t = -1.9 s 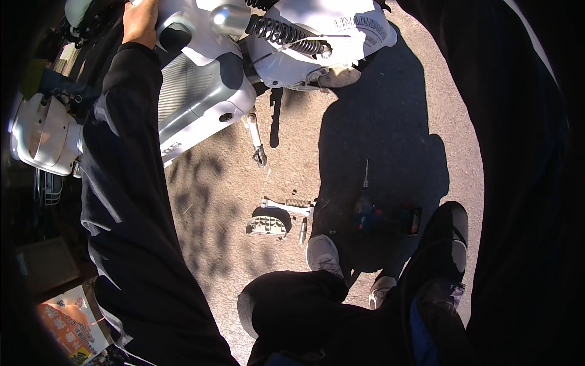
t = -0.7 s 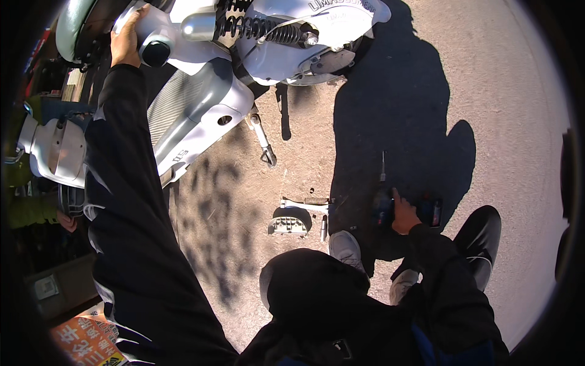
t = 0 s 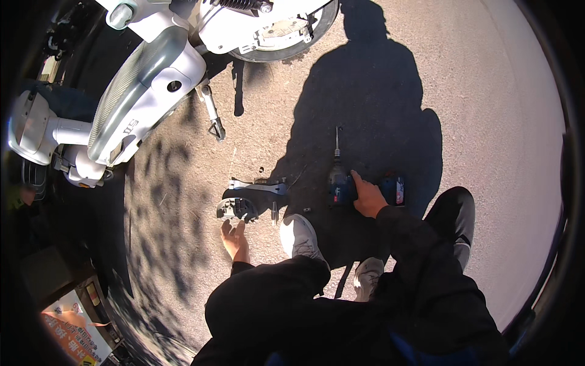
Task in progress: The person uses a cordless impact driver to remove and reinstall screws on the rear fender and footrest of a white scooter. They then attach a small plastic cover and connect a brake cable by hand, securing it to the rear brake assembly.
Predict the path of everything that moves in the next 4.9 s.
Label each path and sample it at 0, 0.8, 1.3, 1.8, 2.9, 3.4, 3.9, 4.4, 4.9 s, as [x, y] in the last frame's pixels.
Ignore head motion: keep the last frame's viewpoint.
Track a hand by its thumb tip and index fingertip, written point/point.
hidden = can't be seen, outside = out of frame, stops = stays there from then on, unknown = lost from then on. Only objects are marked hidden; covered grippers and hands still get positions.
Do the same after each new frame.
blue cordless impact driver: [356, 188] [398, 157] [398, 157] [398, 152] stops
silver footrest with bracket: [241, 203] [244, 193] [241, 193] [243, 196] [249, 191] stops
small metal coil spring: [268, 181] [268, 181] [275, 179] hidden [269, 188] [269, 110] [277, 83] [318, 110] [339, 125]
rear brake cable: [224, 0] [224, 0] [224, 0] [224, 0] [224, 0] [224, 0] [224, 0] [224, 0] [225, 13]
left hand: [238, 220]/[225, 218] [247, 201]/[241, 203] [265, 181]/[264, 175] [255, 207]/[252, 205] [261, 179]/[275, 176] [266, 98]/[279, 98] [270, 67]/[291, 72] [306, 104]/[305, 111] [216, 38]/[207, 41]
right hand: [359, 199]/[356, 170] [394, 170]/[405, 150] [386, 153]/[395, 126] [288, 177]/[285, 171] [295, 173]/[296, 170] [276, 115]/[278, 110] [287, 94]/[290, 83] [295, 91]/[297, 100] [332, 130]/[343, 128]

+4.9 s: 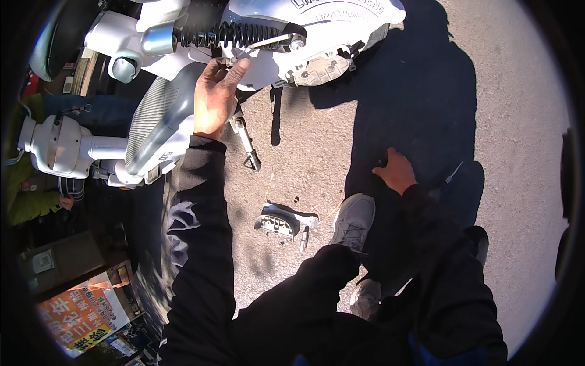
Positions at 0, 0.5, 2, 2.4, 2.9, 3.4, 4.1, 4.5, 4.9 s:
rear brake cable: [251, 48] [285, 98] [278, 104] [271, 99] [263, 95] [259, 80] [243, 81] stops
left hand: [246, 72]/[235, 71] [279, 97]/[273, 94] [247, 98]/[252, 105] [239, 105]/[246, 109] [239, 106]/[245, 110] [240, 99]/[238, 102] [209, 110]/[212, 91] [212, 119]/[200, 107] [214, 123]/[207, 104]
right hand: [375, 165]/[386, 162] [290, 107]/[290, 116] [291, 112]/[295, 130] [278, 123]/[279, 114] [267, 120]/[265, 123] [271, 105]/[262, 98] [247, 91]/[239, 98] [251, 105]/[242, 111] [245, 98]/[240, 104]

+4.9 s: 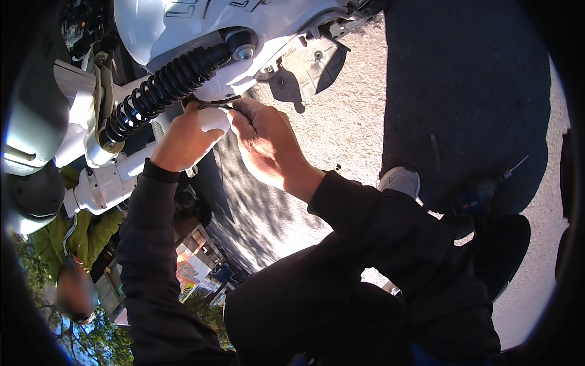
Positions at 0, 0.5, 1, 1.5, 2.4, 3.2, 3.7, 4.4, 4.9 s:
rear brake cable: [218, 102] [230, 100] [274, 90] [319, 78] [294, 74] [274, 60] [275, 57] [288, 64] [309, 61]
long metal brake adjuster nut: hidden hidden [337, 94] [374, 76] hidden hidden hidden hidden hidden
left hand: [219, 131]/[204, 109] [227, 134]/[217, 109] [267, 124]/[262, 118] [290, 66]/[306, 76] [297, 90]/[304, 90] [275, 72]/[281, 71] [277, 72]/[282, 73] [280, 68]/[288, 75] [292, 53]/[300, 56]
right hand: [232, 115]/[232, 117] [268, 106]/[265, 113] [326, 96]/[330, 97] [367, 78]/[367, 81] [303, 53]/[299, 60] [286, 44]/[282, 41] [287, 43]/[281, 37] [299, 44]/[290, 41] [319, 33]/[316, 34]

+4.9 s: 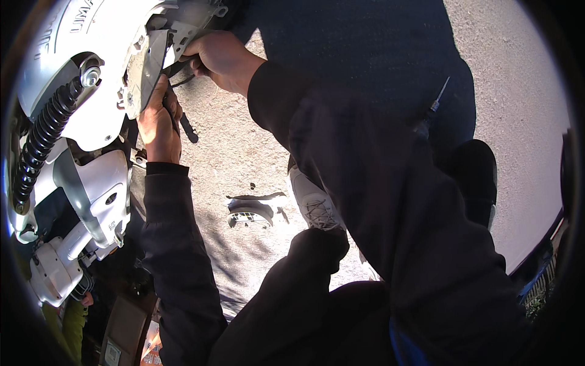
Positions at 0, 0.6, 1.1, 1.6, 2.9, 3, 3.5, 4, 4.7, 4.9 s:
rear brake cable: [180, 81] [151, 95] [150, 93] [142, 114] [133, 121] [137, 116] [187, 50] [196, 42] [220, 37] [222, 35]
long metal brake adjuster nut: hidden hidden hidden hidden hidden [228, 31] [234, 24] [237, 15] [266, 30] hidden
left hand: [163, 79]/[171, 80] [143, 119]/[141, 120] [150, 106]/[145, 106] [134, 159]/[137, 146] [126, 131]/[136, 135] [155, 134]/[164, 122] [159, 74]/[166, 74] [193, 65]/[201, 66] [203, 34]/[223, 30] [204, 35]/[220, 30]
right hand: [184, 50]/[181, 52] [216, 34]/[211, 37] [207, 35]/[207, 32] [223, 18]/[223, 25] [231, 36]/[232, 41] [231, 32]/[231, 37] [226, 28]/[228, 33] [229, 18]/[231, 24] [256, 54]/[269, 57] [334, 120]/[346, 106]

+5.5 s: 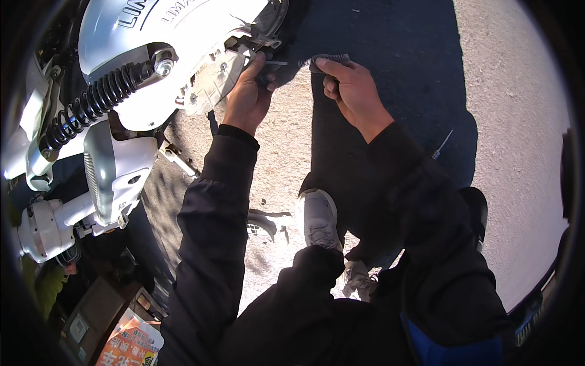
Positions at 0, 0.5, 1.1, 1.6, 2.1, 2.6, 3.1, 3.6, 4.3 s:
small metal coil spring: [324, 59] [284, 62] [267, 60] [267, 64] [276, 57] [275, 64] hidden hidden hidden
rear brake cable: [270, 62] [267, 61] [253, 63] [259, 63] [267, 57] [269, 64] [265, 53] [266, 49] [262, 53]
left hand: [258, 55]/[267, 56] [256, 54]/[269, 55] [238, 69]/[245, 63] [253, 63]/[262, 64] [256, 51]/[274, 50] [260, 53]/[275, 59] [262, 54]/[272, 56] [255, 52]/[268, 46] [249, 67]/[258, 58]
right hand: [320, 61]/[317, 66] [297, 57]/[293, 64] [274, 62]/[273, 65] [280, 63]/[282, 66] [286, 77]/[293, 77] [290, 67]/[296, 67] [274, 48]/[282, 48] [279, 49]/[284, 50] [276, 52]/[279, 53]

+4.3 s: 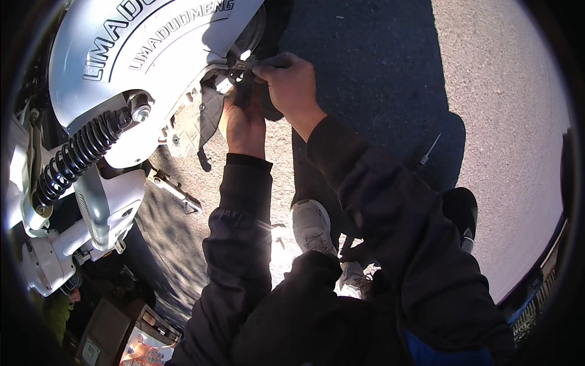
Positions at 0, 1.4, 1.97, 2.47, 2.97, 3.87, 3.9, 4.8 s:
rear brake cable: [243, 69] [258, 69] [266, 60] [258, 59] [256, 57] [254, 58] [254, 58] [246, 66]
long metal brake adjuster nut: hidden hidden [287, 46] [270, 53] [263, 48] stops
left hand: [230, 85]/[239, 73] [237, 78]/[247, 64] [259, 64]/[263, 56] [261, 65]/[269, 61] [260, 66]/[261, 59] [258, 66]/[263, 57] [257, 66]/[263, 57] [232, 81]/[238, 67]
right hand: [258, 68]/[261, 68] [271, 73]/[276, 67] [278, 50]/[280, 58] [264, 50]/[264, 58] [256, 48]/[262, 52] [258, 46]/[258, 53] [256, 45]/[255, 51] [265, 55]/[265, 60]

